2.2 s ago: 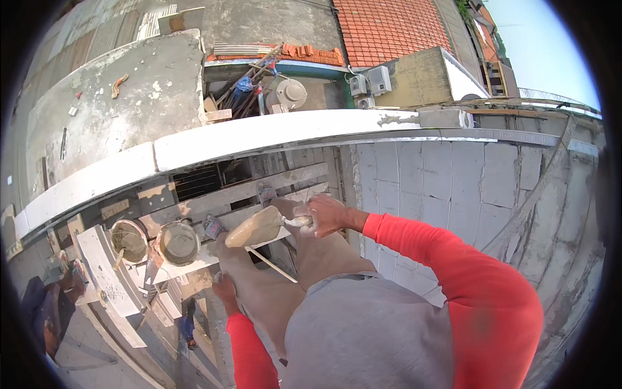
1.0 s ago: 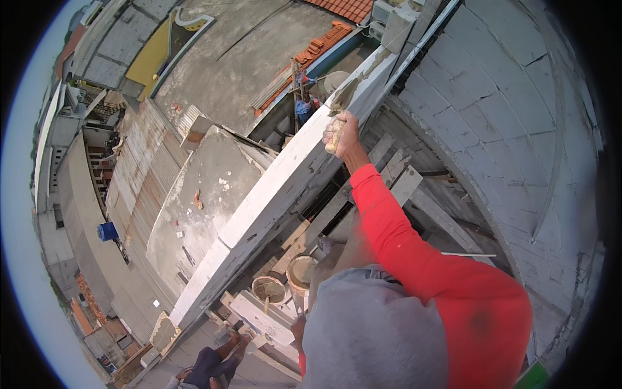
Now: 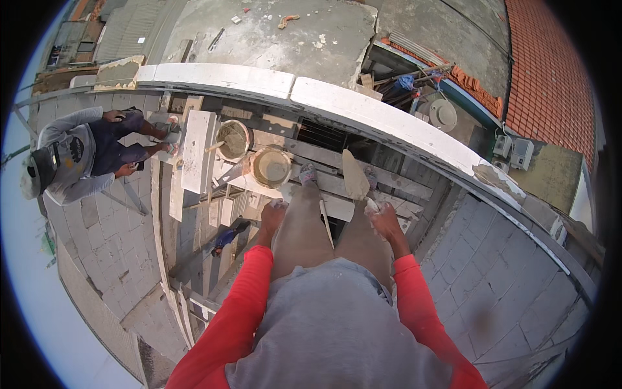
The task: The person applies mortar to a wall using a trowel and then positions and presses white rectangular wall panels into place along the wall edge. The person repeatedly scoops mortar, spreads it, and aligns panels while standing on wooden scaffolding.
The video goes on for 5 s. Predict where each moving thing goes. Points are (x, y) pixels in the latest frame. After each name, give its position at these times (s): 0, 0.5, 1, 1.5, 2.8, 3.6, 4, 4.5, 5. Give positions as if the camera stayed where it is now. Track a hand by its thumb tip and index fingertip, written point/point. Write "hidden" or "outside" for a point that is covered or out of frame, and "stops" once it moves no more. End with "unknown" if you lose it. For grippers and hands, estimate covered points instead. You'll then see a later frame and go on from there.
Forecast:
mortar trowel with wooden handle: (358, 183) (278, 164) (282, 177) (445, 179) (281, 166) (283, 178) (423, 174) (447, 145) (379, 106)
left hand: (284, 205)/(282, 202) (312, 224)/(294, 228) (306, 219)/(292, 221) (272, 201)/(267, 196) (303, 211)/(289, 213) (303, 208)/(293, 213) (284, 214)/(282, 214) (267, 225)/(271, 223) (276, 237)/(280, 239)
right hand: (368, 209)/(371, 212) (286, 170)/(286, 169) (301, 183)/(303, 174) (429, 209)/(426, 212) (293, 176)/(297, 173) (303, 185)/(306, 175) (442, 206)/(447, 201) (459, 181)/(467, 161) (399, 148)/(404, 123)

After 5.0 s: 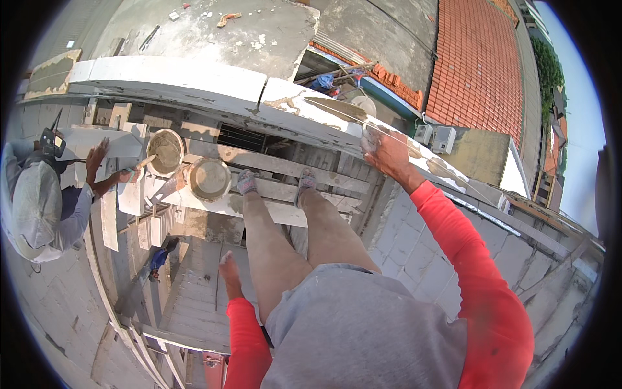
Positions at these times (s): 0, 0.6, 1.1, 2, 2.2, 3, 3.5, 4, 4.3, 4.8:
mortar trowel with wooden handle: (345, 111) (235, 177) (220, 178) (385, 212) (467, 239) (495, 196) (512, 202) (519, 188) (354, 202) (268, 187)
left hand: (229, 254)/(232, 255) (255, 230)/(247, 235) (256, 224)/(245, 232) (231, 209)/(226, 212) (231, 191)/(228, 192) (221, 243)/(219, 244) (227, 244)/(225, 244) (245, 233)/(244, 235) (267, 256)/(267, 257) (270, 270)/(276, 271)
right hand: (365, 151)/(370, 127) (247, 188)/(247, 180) (227, 180)/(228, 175) (399, 246)/(403, 250) (466, 270)/(463, 277) (511, 206)/(512, 205) (529, 206)/(527, 205) (526, 205)/(526, 200) (392, 220)/(389, 207) (278, 202)/(282, 191)

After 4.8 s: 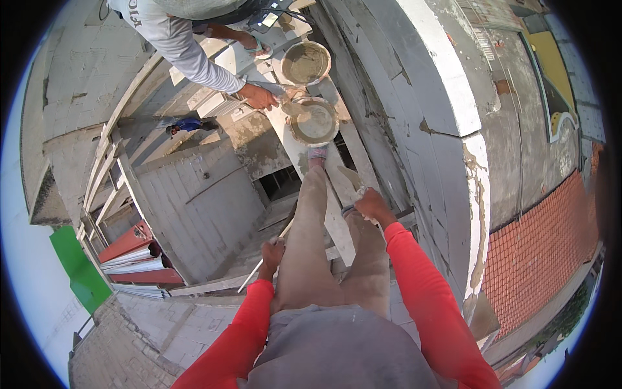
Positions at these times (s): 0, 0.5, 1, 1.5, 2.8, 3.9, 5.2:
mortar trowel with wooden handle: (354, 182) (318, 134) (313, 137) stops
left hand: (283, 239)/(284, 243) (279, 238)/(280, 241) (277, 215)/(277, 216) (293, 201)/(291, 201) (297, 213)/(297, 211) (287, 213)/(286, 212) (281, 235)/(278, 233)
right hand: (354, 203)/(363, 198) (312, 155)/(316, 151) (379, 222)/(385, 221) (390, 279)/(390, 280) (413, 262)/(418, 259) (405, 257)/(409, 259) (408, 244)/(404, 243)

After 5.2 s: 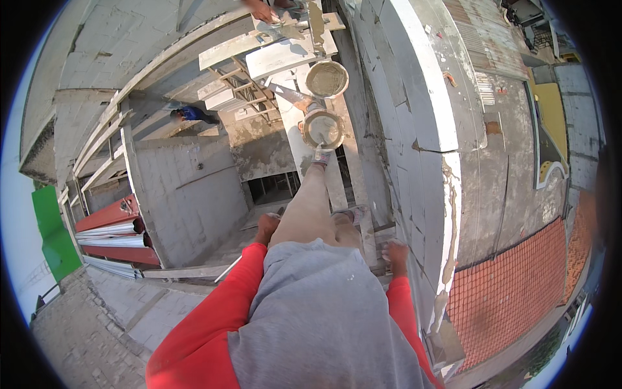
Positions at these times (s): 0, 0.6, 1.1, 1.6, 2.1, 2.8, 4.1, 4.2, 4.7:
hand saw with orange wooden handle: (294, 97) (294, 97) (294, 97) (294, 97) (294, 97) (304, 94) (254, 147) (253, 157) (264, 177)
long thin white pole: (229, 268) (229, 268) (229, 268) (229, 268) (229, 268) (282, 232) (215, 277) (218, 277) (216, 264)
left hand: (281, 220)/(278, 218) (261, 174)/(264, 176) (268, 213)/(270, 218) (286, 179)/(285, 182) (286, 176)/(288, 178) (302, 207)/(305, 213) (207, 207)/(216, 209) (203, 201)/(212, 205) (194, 184)/(203, 189)
right hand: (389, 244)/(386, 243) (383, 239)/(378, 238) (375, 200)/(370, 201) (363, 191)/(361, 193) (336, 157)/(337, 159) (299, 89)/(306, 83) (252, 134)/(252, 134) (252, 145)/(252, 144) (267, 169)/(267, 169)

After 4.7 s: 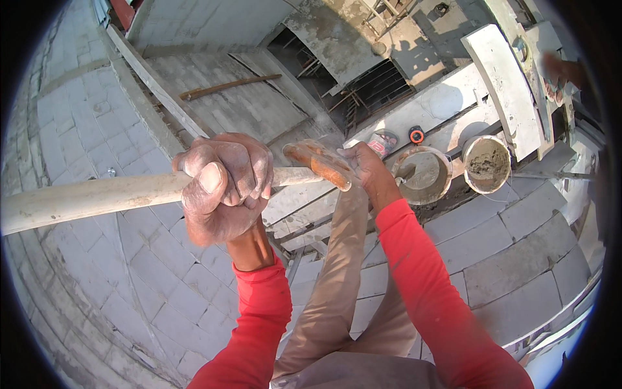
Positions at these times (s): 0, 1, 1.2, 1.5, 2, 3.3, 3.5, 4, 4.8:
hand saw with orange wooden handle: (328, 162) (354, 122) (348, 112) (350, 126) (345, 126) (429, 91) (404, 82) (443, 93) (413, 69)
long thin white pole: (146, 190) (168, 158) (163, 169) (156, 168) (139, 195) (172, 126) (198, 150) (243, 166) (379, 186)
right hand: (343, 147)/(341, 140) (389, 120)/(386, 119) (381, 122)/(379, 119) (380, 127)/(379, 123) (370, 127)/(372, 125) (268, 116)/(267, 102) (294, 123)/(290, 110) (340, 123)/(350, 98) (393, 257)/(377, 260)

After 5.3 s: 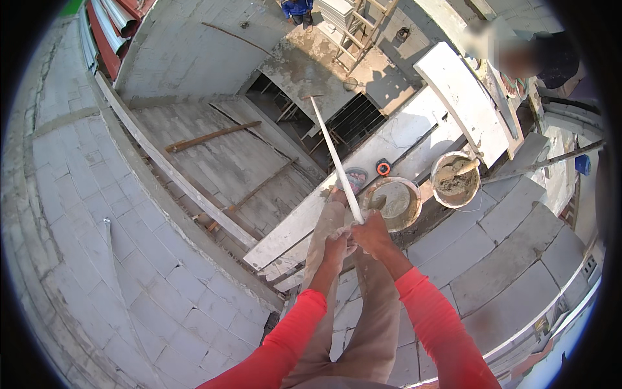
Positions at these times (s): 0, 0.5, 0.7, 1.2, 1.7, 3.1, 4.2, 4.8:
hand saw with orange wooden handle: (311, 94) (302, 88) (302, 86) (297, 92) hidden hidden (332, 43) (332, 43)
long thin white pole: (340, 170) (327, 124) (323, 118) (315, 117) (311, 127) (281, 166) (321, 165) (321, 165)
left hand: (348, 227)/(355, 228) (381, 235)/(384, 237) (383, 231)/(387, 233) (383, 230)/(389, 231) (371, 224)/(377, 232) (381, 236)/(384, 240) (366, 234)/(367, 237) (371, 234)/(373, 236)
right hand: (354, 225)/(363, 220) (344, 160)/(356, 156) (336, 147)/(345, 148) (325, 140)/(334, 141) (342, 162)/(348, 155) (357, 168)/(354, 161) (447, 206)/(452, 198) (427, 136)/(435, 128)

